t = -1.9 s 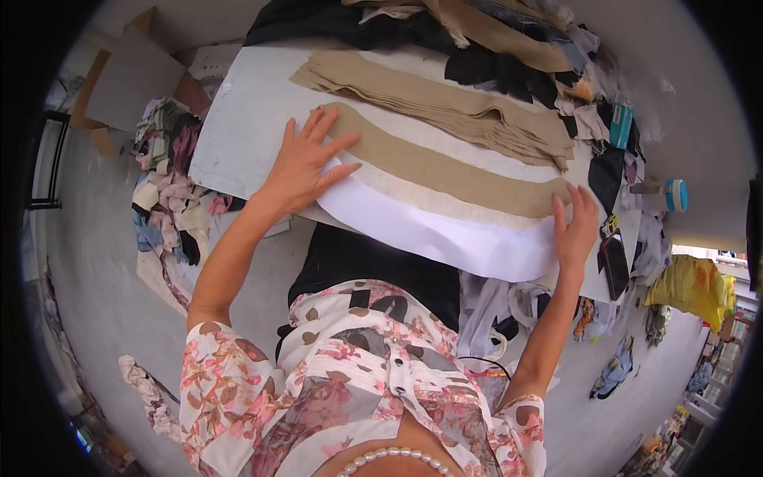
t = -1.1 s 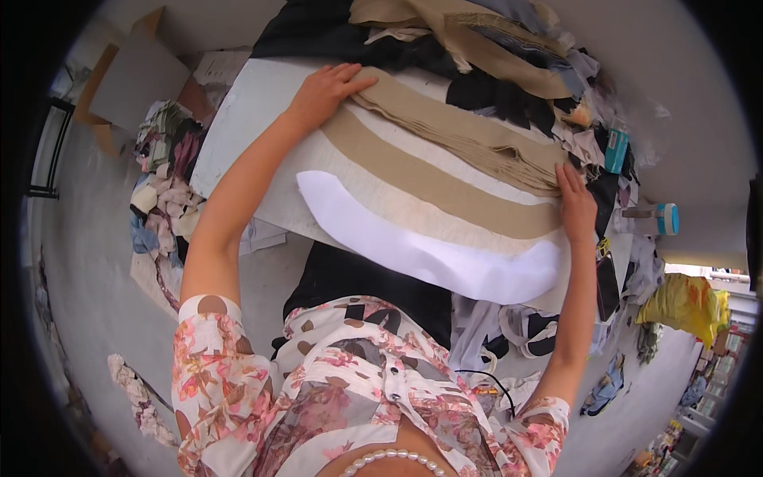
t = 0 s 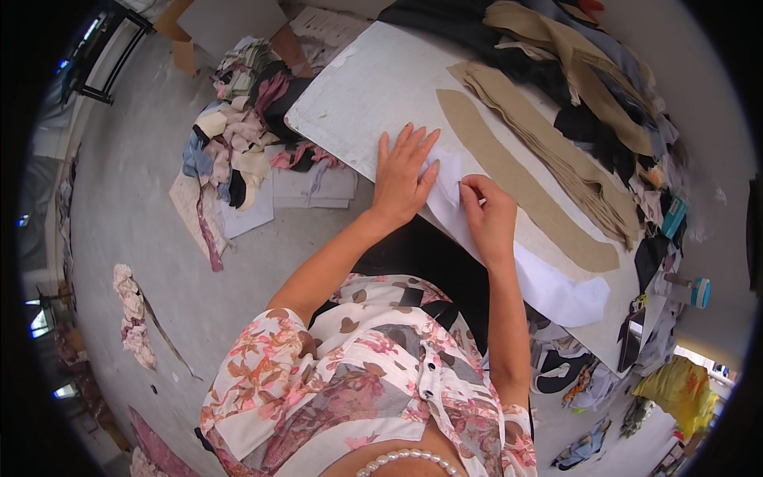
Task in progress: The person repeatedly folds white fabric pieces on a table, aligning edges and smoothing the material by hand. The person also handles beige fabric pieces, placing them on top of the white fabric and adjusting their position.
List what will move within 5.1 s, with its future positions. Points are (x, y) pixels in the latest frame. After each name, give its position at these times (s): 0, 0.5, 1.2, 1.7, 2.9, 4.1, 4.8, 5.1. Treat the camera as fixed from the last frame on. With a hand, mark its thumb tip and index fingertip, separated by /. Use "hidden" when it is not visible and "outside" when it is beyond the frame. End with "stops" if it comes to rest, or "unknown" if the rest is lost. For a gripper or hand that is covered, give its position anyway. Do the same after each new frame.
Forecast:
sheer white curved fabric strip: (515, 256) (521, 241) (608, 244) (513, 211) (513, 182) (498, 168) (502, 186) (506, 193)
left hand: (436, 167)/(435, 133) (425, 148)/(418, 116) (600, 168)/(601, 170) (459, 129)/(453, 131) (459, 126)/(470, 100) (514, 245)/(544, 198) (535, 282)/(560, 232) (532, 284)/(559, 238)
right hand: (462, 190)/(462, 185) (535, 200)/(539, 195) (640, 310)/(647, 281) (561, 269)/(570, 245) (557, 221)/(563, 204) (552, 227)/(566, 201) (576, 246)/(591, 223) (605, 265)/(617, 247)

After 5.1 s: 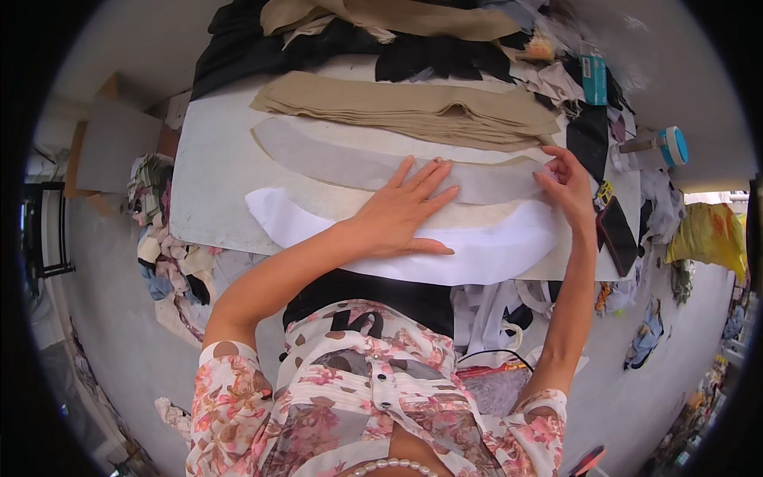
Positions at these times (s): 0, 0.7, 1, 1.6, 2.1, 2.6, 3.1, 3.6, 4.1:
beige curved fabric strip: hidden hidden hidden hidden hidden (409, 96) (349, 99) (412, 103) (469, 93)
right hand: (535, 178)/(540, 150) (531, 168)/(542, 148) (535, 167)/(548, 148) (510, 202)/(509, 186) (444, 111)/(446, 108) (318, 77)/(318, 72) (309, 61)/(304, 53) (456, 88)/(451, 89) (447, 19)/(443, 19)

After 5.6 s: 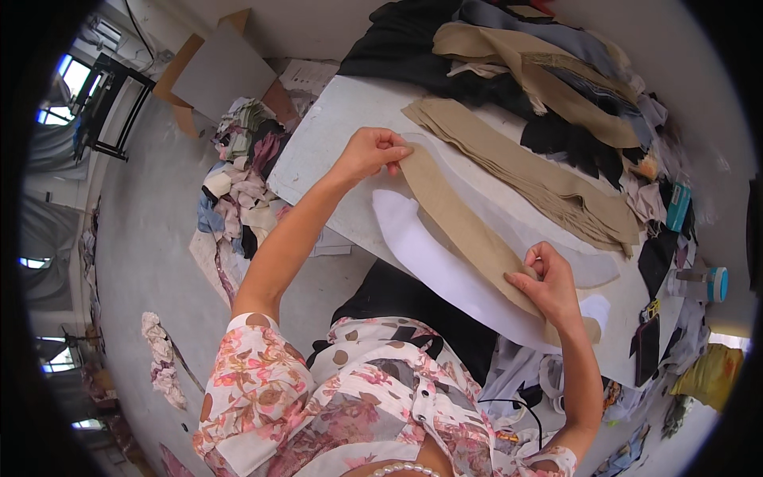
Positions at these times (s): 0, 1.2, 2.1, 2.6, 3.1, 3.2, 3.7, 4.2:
beige curved fabric strip: (475, 238) (483, 225) (483, 229) (471, 214) (474, 220) (469, 218) (485, 227) (484, 227)
left hand: (410, 152)/(405, 153) (423, 198)/(437, 168) (466, 271)/(476, 205) (490, 308)/(515, 246) (489, 309)/(512, 247) (505, 312)/(531, 249) (523, 323)/(554, 274) (522, 325)/(552, 277)
right hand: (508, 277)/(530, 269) (516, 249)/(530, 236) (540, 248)/(553, 235) (538, 256)/(554, 242) (568, 262)/(582, 248) (567, 262)/(583, 249) (602, 279)/(612, 269) (604, 263)/(604, 263)

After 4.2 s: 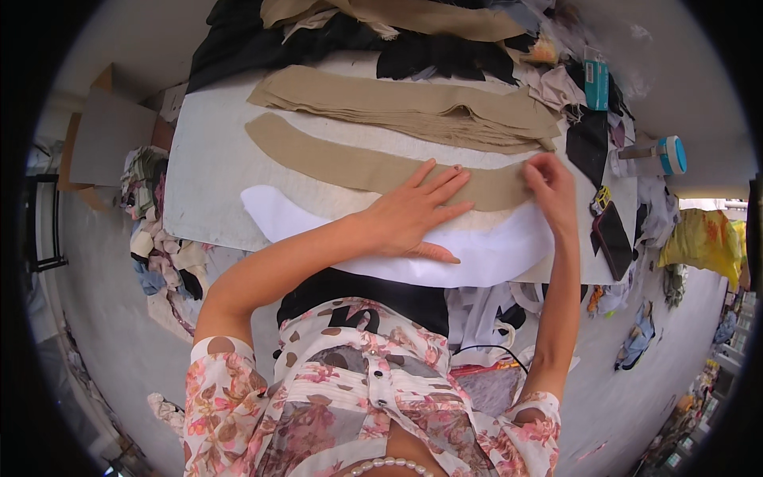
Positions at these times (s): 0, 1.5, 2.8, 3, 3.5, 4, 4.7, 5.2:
beige curved fabric strip: (387, 174) (519, 177) stops
sheer white curved fabric strip: hidden (399, 243) (356, 217) (452, 212) (363, 195) (361, 168) stops
left hand: (451, 264)/(468, 202) (273, 203)/(267, 176) (301, 191)/(302, 178) (384, 166)/(386, 150) (277, 150)/(279, 152) (269, 127)/(265, 130) (255, 124)/(242, 110) (294, 168)/(293, 131)
right hand: (524, 166)/(526, 166) (309, 214)/(314, 213) (398, 251)/(381, 183) (564, 247)/(557, 194) (455, 226)/(452, 185) (445, 190)/(443, 152) (432, 182)/(432, 145) (438, 173)/(439, 140)

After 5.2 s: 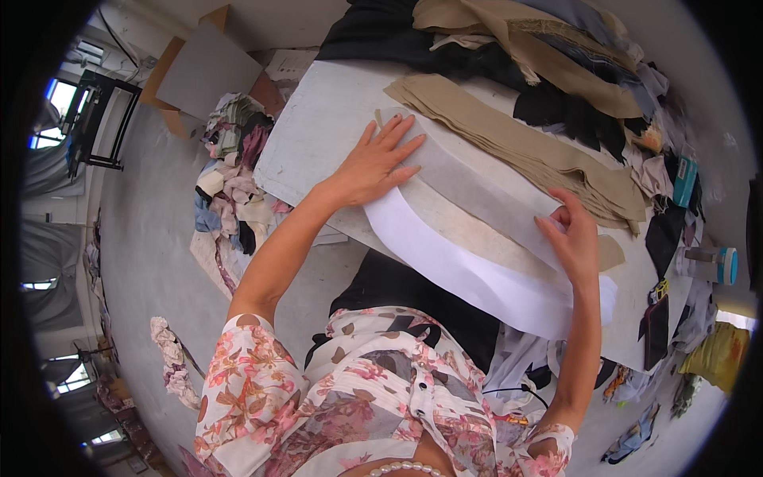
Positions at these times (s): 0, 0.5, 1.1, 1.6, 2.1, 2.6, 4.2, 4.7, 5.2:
sheer white curved fabric strip: (479, 194) (495, 207) (483, 191) (491, 195) (488, 196) (478, 195) (607, 248) stops
beige curved fabric strip: hidden hidden hidden hidden hidden hidden (590, 139) (467, 226) (476, 195)
left hand: (412, 172)/(419, 137) (457, 253)/(476, 198) (504, 285)/(541, 231) (501, 286)/(535, 236) unknown
right hand: (540, 225)/(550, 194) (549, 239)/(561, 205) (564, 240)/(577, 207) (600, 254)/(617, 228) (609, 238)/(608, 234) (618, 228)/(614, 230) (653, 194)/(659, 191) (536, 260)/(550, 258) (533, 229)/(546, 230)

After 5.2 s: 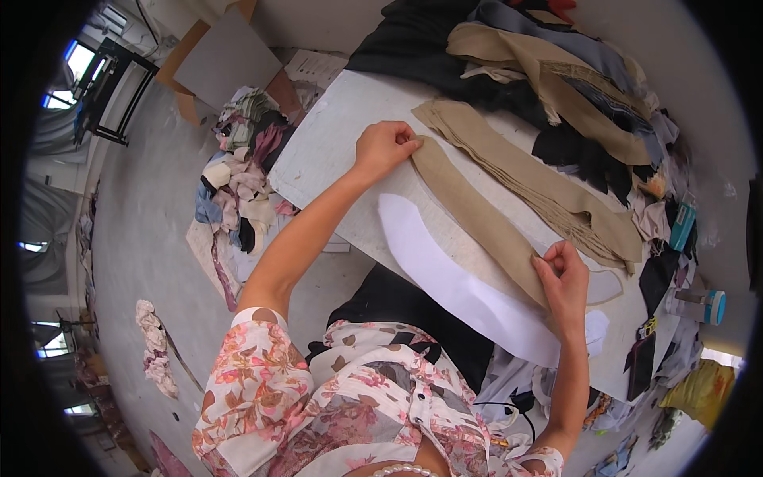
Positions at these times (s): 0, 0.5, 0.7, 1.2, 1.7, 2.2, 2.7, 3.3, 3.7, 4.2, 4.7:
beige curved fabric strip: (486, 224) (484, 225) (483, 225) (482, 226) (495, 234) (490, 231) (506, 241) (499, 227) (490, 222) (495, 231) (502, 235)
left hand: (417, 144)/(410, 143) (422, 151)/(431, 125) (417, 174)/(444, 150) (407, 175)/(429, 158) (426, 229)/(448, 191) (438, 240)/(464, 197) (457, 279)/(489, 236) (492, 304)/(534, 262) (498, 305)/(539, 261) unknown
right hand: (537, 262)/(549, 263) (530, 259)/(544, 258) (526, 260)/(540, 259) (529, 258)/(542, 259) (540, 261)/(553, 252) (535, 260)/(547, 247) (558, 273)/(572, 260) (571, 288)/(583, 275) (576, 279)/(590, 269) (604, 296)/(616, 288) (604, 287)/(618, 280)

